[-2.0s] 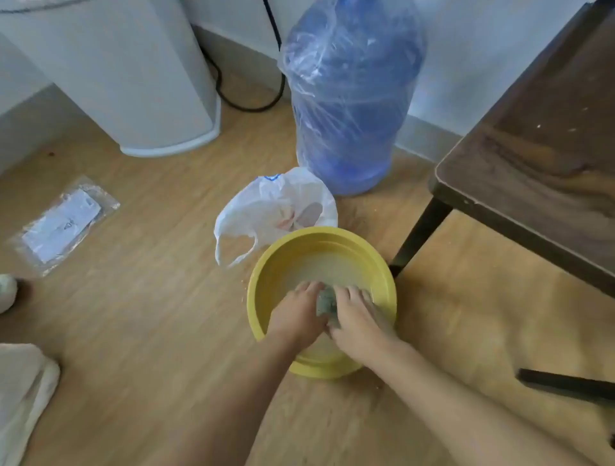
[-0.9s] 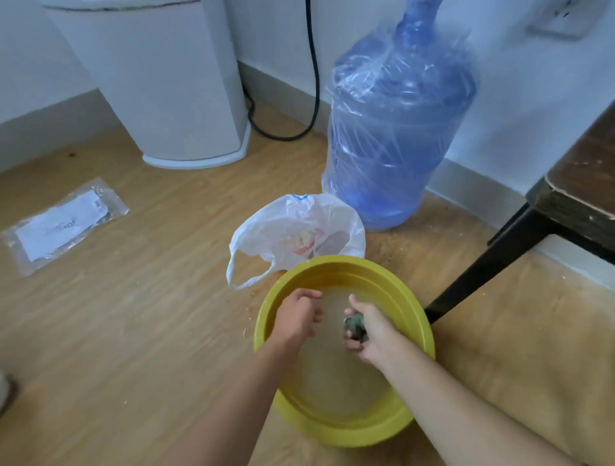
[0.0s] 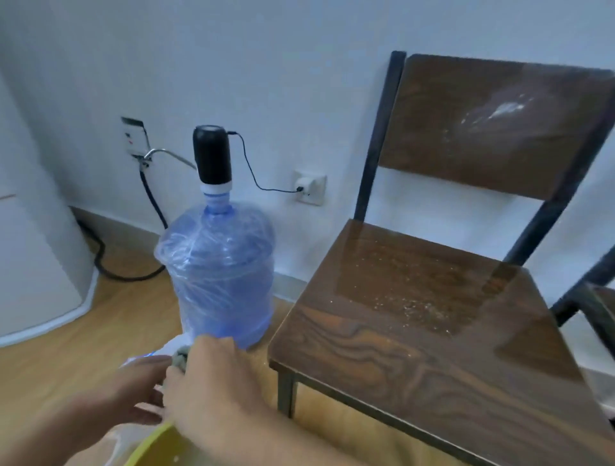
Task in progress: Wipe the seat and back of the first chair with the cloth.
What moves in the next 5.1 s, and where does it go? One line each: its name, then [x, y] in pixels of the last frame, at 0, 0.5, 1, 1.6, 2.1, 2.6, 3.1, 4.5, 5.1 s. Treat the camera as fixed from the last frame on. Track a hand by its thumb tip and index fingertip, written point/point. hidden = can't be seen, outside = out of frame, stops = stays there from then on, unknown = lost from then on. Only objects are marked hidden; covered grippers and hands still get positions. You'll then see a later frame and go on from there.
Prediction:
green cleaning cloth: [182, 358] [481, 252] [380, 351] [410, 245] [372, 299] [448, 372] [418, 271] [547, 253] [584, 439]
left hand: [176, 373]/[184, 379] [281, 316]/[287, 328] [279, 325]/[288, 325] [282, 333]/[285, 340] [284, 335]/[286, 341] [278, 331]/[284, 335] [279, 328]/[280, 326] [348, 333]/[363, 317] [339, 324]/[357, 310]
right hand: [178, 361]/[195, 356] [487, 255]/[491, 252] [413, 360]/[377, 337] [418, 259]/[405, 240] [384, 309]/[365, 290] [478, 361]/[441, 369] [441, 279]/[409, 264] [562, 264]/[541, 251] outside/[581, 433]

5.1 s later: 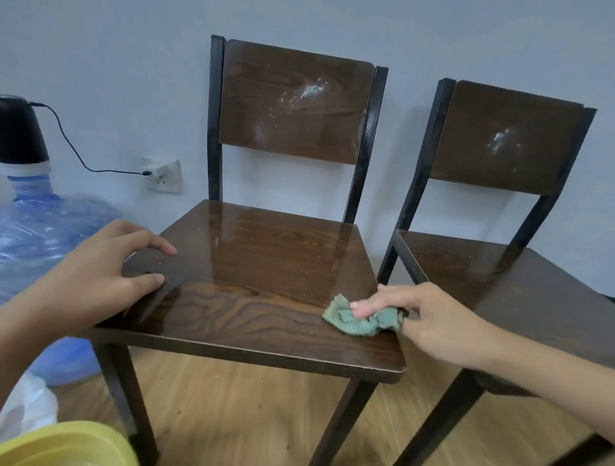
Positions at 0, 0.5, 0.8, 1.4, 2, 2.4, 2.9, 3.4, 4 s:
green cleaning cloth: [359, 318] [350, 231] [320, 241] [342, 390] [276, 222] [161, 302] [253, 211] [169, 241] [172, 353]
left hand: [162, 279]/[175, 259] [138, 282]/[151, 265] [139, 283]/[153, 264] [138, 275]/[154, 256] [90, 248]/[108, 234] [94, 254]/[115, 244] [72, 250]/[79, 223] [84, 253]/[89, 226] [99, 250]/[118, 241]
right hand: [384, 315]/[352, 311] [364, 229]/[350, 211] [314, 224]/[319, 247] [357, 389]/[327, 377] [272, 222]/[275, 215] [170, 303]/[148, 289] [259, 205]/[255, 199] [171, 235]/[159, 231] [177, 321]/[149, 340]

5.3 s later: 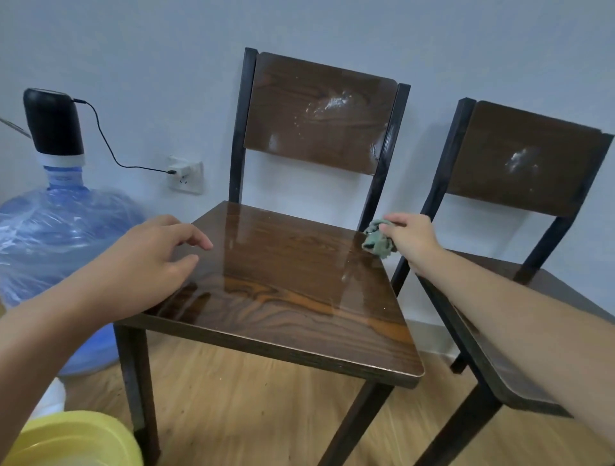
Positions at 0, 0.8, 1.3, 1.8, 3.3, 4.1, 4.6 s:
green cleaning cloth: [379, 239] [427, 377] [326, 220] [234, 214] [294, 130] [329, 128] [315, 99]
left hand: [196, 253]/[214, 248] [215, 250]/[233, 245] [208, 213]/[197, 222] [215, 220]/[195, 227] [244, 108]/[240, 108] stops
right hand: [380, 227]/[382, 218] [418, 352]/[398, 354] [324, 211]/[326, 214] [233, 217]/[229, 207] [309, 132]/[304, 135] [341, 132]/[336, 127] [326, 101]/[323, 103]

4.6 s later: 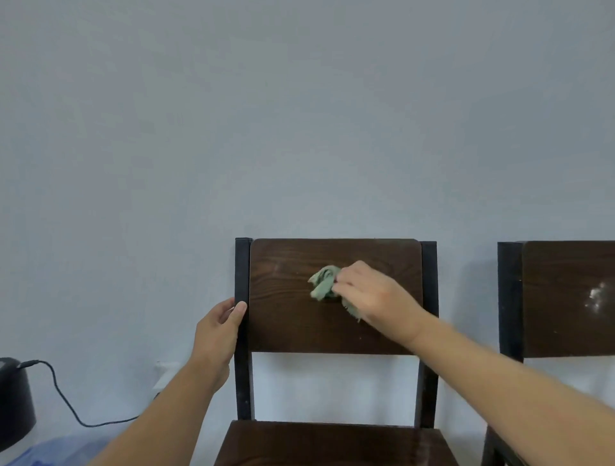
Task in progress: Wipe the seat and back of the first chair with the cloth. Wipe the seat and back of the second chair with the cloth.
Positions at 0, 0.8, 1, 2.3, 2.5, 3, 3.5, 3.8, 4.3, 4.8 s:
green cleaning cloth: [328, 284] [285, 307] [354, 302] outside outside outside outside outside outside outside
left hand: [242, 303]/[237, 298] [243, 304]/[243, 301] [242, 303]/[243, 299] [555, 465]/[543, 451] [515, 460]/outside outside outside outside outside outside
right hand: [342, 286]/[338, 286] [305, 310]/[297, 315] [368, 309]/[360, 305] outside outside/[541, 458] outside outside outside outside outside

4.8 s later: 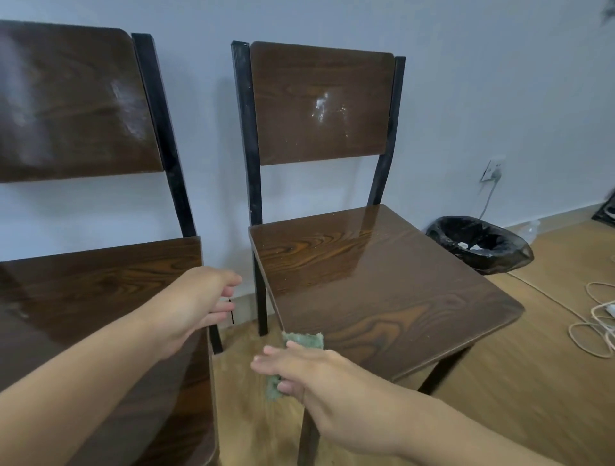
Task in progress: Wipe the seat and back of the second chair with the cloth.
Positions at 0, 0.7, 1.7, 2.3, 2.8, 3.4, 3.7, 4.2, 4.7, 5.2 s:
green cleaning cloth: [293, 357] [487, 299] [309, 375] [307, 233] [286, 367] [329, 299] [314, 383] [302, 226] [389, 217] [327, 247]
left hand: [243, 279]/[238, 280] [269, 299]/[265, 294] [260, 293]/[250, 295] [254, 287]/[244, 287] [232, 274]/[225, 279] [261, 279]/[256, 284] [258, 279]/[252, 284] [257, 251]/[257, 255] [233, 244]/[241, 265] [236, 247]/[237, 266]
right hand: [292, 376]/[254, 350] [535, 320]/[498, 292] [291, 357]/[285, 313] [306, 228]/[308, 229] [280, 358]/[274, 365] [329, 287]/[323, 294] [302, 364]/[298, 358] [312, 229]/[310, 229] [400, 215]/[397, 215] [330, 245]/[324, 247]

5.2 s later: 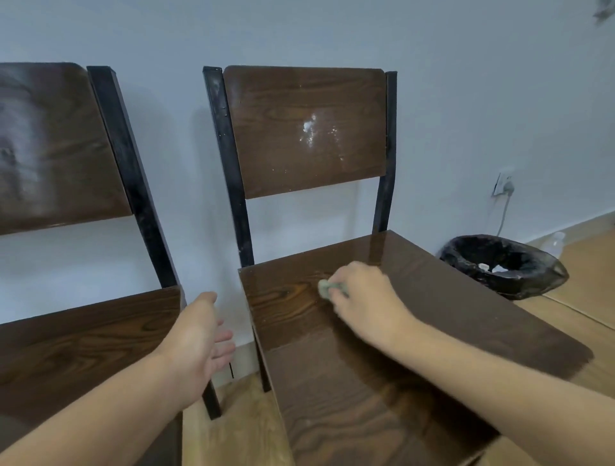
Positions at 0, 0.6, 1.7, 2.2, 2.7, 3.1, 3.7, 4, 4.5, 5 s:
green cleaning cloth: [330, 288] [379, 315] [233, 294] [317, 260] [296, 291] [277, 284] [354, 275] [290, 289] [428, 176] [349, 114]
left hand: [218, 298]/[224, 320] [216, 279]/[225, 301] [195, 246]/[197, 250] [193, 259]/[198, 265] [181, 271]/[188, 278] [190, 281]/[193, 285] [186, 289]/[191, 291] [196, 279]/[201, 278] [209, 236]/[213, 233] [224, 150]/[222, 155]
right hand: [332, 286]/[326, 288] [381, 305]/[374, 304] [237, 295]/[238, 292] [330, 260]/[324, 266] [300, 285]/[287, 286] [289, 280]/[276, 280] [367, 281]/[349, 276] [306, 285]/[287, 283] [433, 166]/[424, 161] [351, 131]/[350, 123]

